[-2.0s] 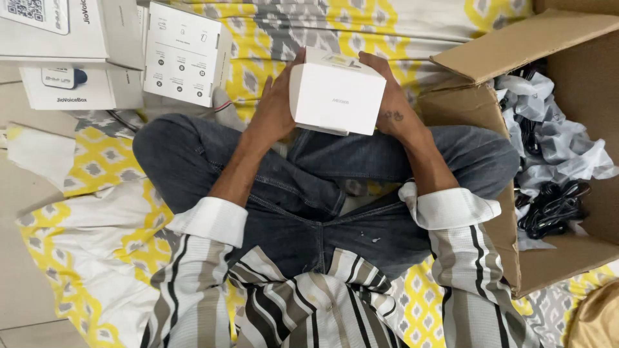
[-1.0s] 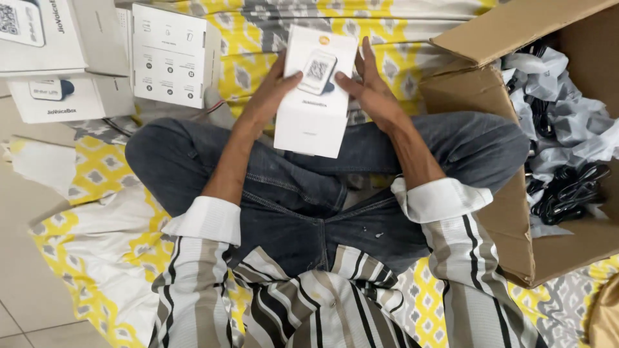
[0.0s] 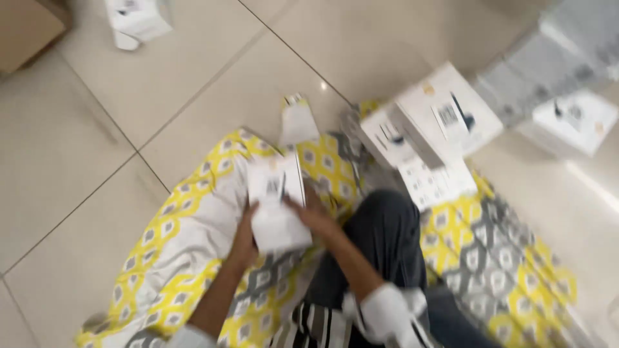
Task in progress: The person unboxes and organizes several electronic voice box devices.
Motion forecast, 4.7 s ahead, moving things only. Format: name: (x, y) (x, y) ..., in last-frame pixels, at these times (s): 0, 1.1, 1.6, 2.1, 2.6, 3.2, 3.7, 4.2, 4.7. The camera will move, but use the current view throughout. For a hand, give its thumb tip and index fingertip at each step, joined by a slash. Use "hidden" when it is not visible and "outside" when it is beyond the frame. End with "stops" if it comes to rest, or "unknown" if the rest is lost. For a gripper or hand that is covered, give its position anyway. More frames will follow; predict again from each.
white JioVoiceBox box: hidden outside (614, 106) outside (520, 291) (520, 304) (533, 296) (517, 285) (498, 283)
left hand: (254, 204)/(263, 195) (486, 219)/(499, 194) (585, 112)/(552, 86) (564, 246)/(538, 246) (475, 292)/(467, 282) (471, 313)/(463, 300) (458, 317)/(474, 295) (448, 325)/(458, 308) (445, 323)/(465, 305)
right hand: (284, 200)/(291, 182) (456, 246)/(477, 225) outside outside (542, 288)/(545, 276) (494, 291)/(526, 278) outside/(527, 322) outside (480, 290)/(510, 265)

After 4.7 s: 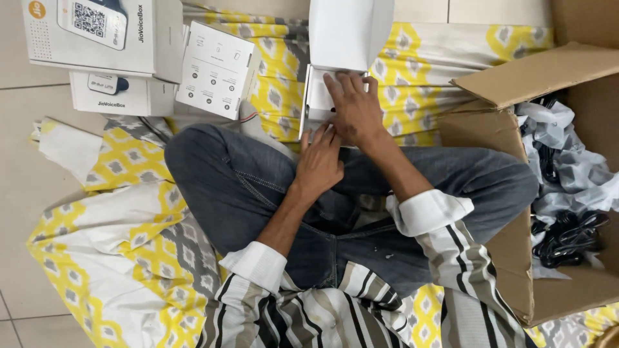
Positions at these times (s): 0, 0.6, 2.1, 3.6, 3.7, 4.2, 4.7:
white JioVoiceBox box: (334, 97) (339, 99) (409, 129) (344, 102) (343, 98) (340, 97) (338, 101)
white cardboard insert: (331, 97) (390, 66) (471, 125) (349, 113) (347, 114) (338, 110) (336, 115)
coiled black cable: hidden (336, 100) (612, 254) hidden hidden hidden hidden
plastic-wrapped power adapter: hidden (336, 103) (605, 181) hidden hidden hidden hidden
left hand: (337, 161)/(338, 134) (335, 144)/(339, 128) (596, 192)/(610, 165) (312, 109)/(312, 92) stops
right hand: (333, 113)/(327, 74) (378, 108)/(420, 49) (597, 258)/(600, 251) (345, 147)/(335, 79) (349, 147)/(325, 90) (326, 141)/(312, 81) (332, 144)/(320, 98)

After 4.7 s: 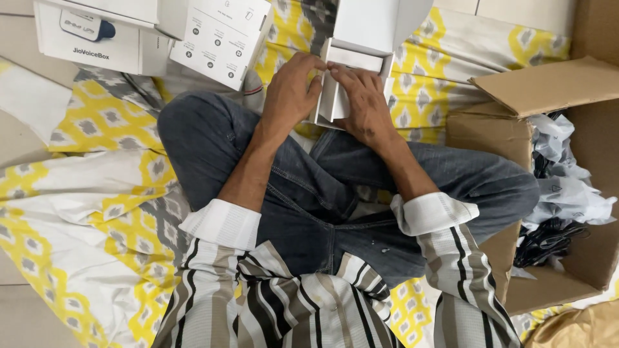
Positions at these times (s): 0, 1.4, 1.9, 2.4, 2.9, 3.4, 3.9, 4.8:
white JioVoiceBox box: (354, 77) (374, 71) (374, 71) (374, 71) (361, 79) (364, 54) (359, 61) (365, 83)
white cardboard insert: (346, 93) (367, 98) (359, 97) (356, 96) (350, 90) (354, 79) (347, 80) (350, 84)
left hand: (319, 82)/(324, 67) (346, 89)/(348, 66) (341, 80)/(342, 66) (336, 73)/(336, 65) (335, 70)/(319, 36) (339, 73)/(331, 54) (330, 55)/(304, 22) (339, 29)/outside
right hand: (335, 123)/(333, 71) (391, 94)/(411, 61) (386, 88)/(391, 67) (374, 87)/(390, 64) (359, 79)/(386, 61) (377, 83)/(388, 82) (350, 107)/(376, 54) (405, 36)/(394, 24)

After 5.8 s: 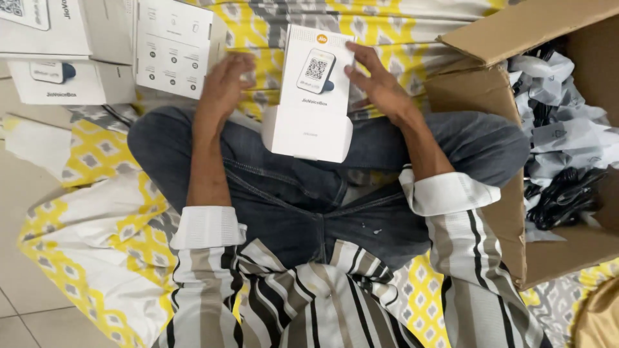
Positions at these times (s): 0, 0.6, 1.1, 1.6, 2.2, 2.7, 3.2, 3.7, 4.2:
white JioVoiceBox box: (312, 94) (60, 108) (66, 243) outside hidden hidden hidden hidden hidden
left hand: (244, 61)/(253, 62) (178, 177)/(56, 129) (95, 236)/(96, 220) (34, 261)/(45, 258) (102, 56)/(63, 8) unknown
right hand: (347, 68)/(352, 43) (213, 121)/outside (95, 211)/(92, 182) outside (300, 88)/(297, 69) outside unknown

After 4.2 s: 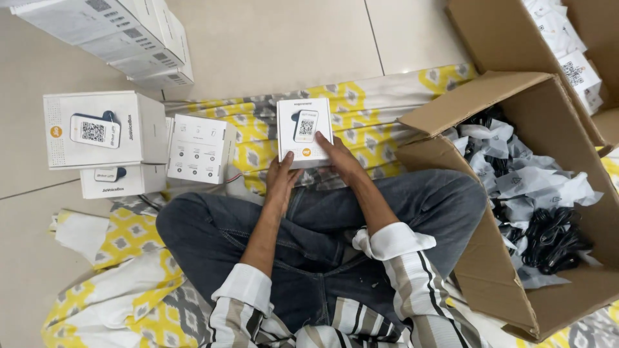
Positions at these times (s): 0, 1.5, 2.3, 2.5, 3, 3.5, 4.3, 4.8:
white JioVoiceBox box: (305, 131) (299, 130) (315, 136) (316, 137) (321, 141) (311, 143) (316, 121) (323, 150)
white cardboard insert: hidden hidden (319, 143) (319, 143) (319, 146) (364, 114) (381, 138) (381, 138)
coiled black cable: hidden hidden hidden hidden hidden (310, 145) (324, 130) (335, 135)
plastic-wrapped power adapter: hidden hidden hidden hidden hidden (311, 154) (303, 146) (297, 141)
left hand: (288, 154)/(285, 149) (279, 142)/(269, 126) (300, 157)/(288, 126) (300, 161)/(299, 139) (302, 162)/(301, 135) (297, 176)/(288, 144) (314, 142)/(311, 120) (294, 139)/(301, 130)
right hand: (317, 132)/(321, 130) (321, 152)/(313, 158) (343, 78)/(324, 73) (309, 106)/(313, 82) (323, 161)/(315, 132) (352, 144)/(363, 102) (321, 143)/(320, 135) (336, 144)/(338, 131)

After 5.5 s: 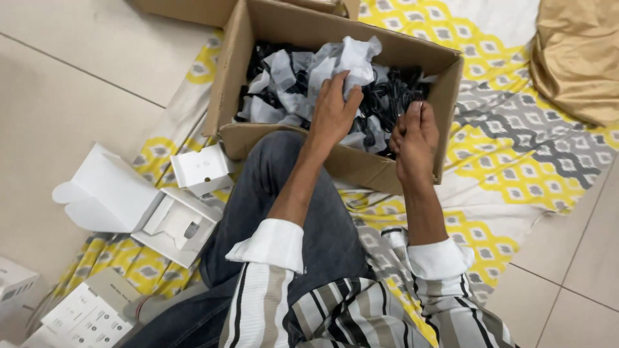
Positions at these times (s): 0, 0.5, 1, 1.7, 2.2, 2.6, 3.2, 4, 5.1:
white JioVoiceBox box: (169, 222) (169, 222) (150, 226) (157, 210) (166, 209) (167, 209) (168, 208) (154, 222) (175, 212)
white cardboard insert: (202, 169) (202, 169) (165, 178) (144, 236) (153, 232) (150, 235) (166, 223) (148, 228) (171, 219)
plastic-wrapped power adapter: (356, 63) (323, 70) hidden hidden hidden hidden hidden hidden hidden
left hand: (354, 89)/(345, 69) (240, 155)/(225, 140) (161, 252)/(115, 247) (166, 253)/(108, 248) (153, 244)/(130, 216) (134, 227)/(140, 220) (158, 231)/(140, 224) (177, 240)/(107, 224) (183, 239)/(140, 215)
right hand: (411, 104)/(405, 116) (352, 113)/(356, 98) (188, 190)/(136, 168) (170, 243)/(108, 256) (174, 241)/(118, 234) (175, 248)/(121, 234) (189, 235)/(144, 233) (170, 229)/(129, 206) (183, 231)/(157, 215)

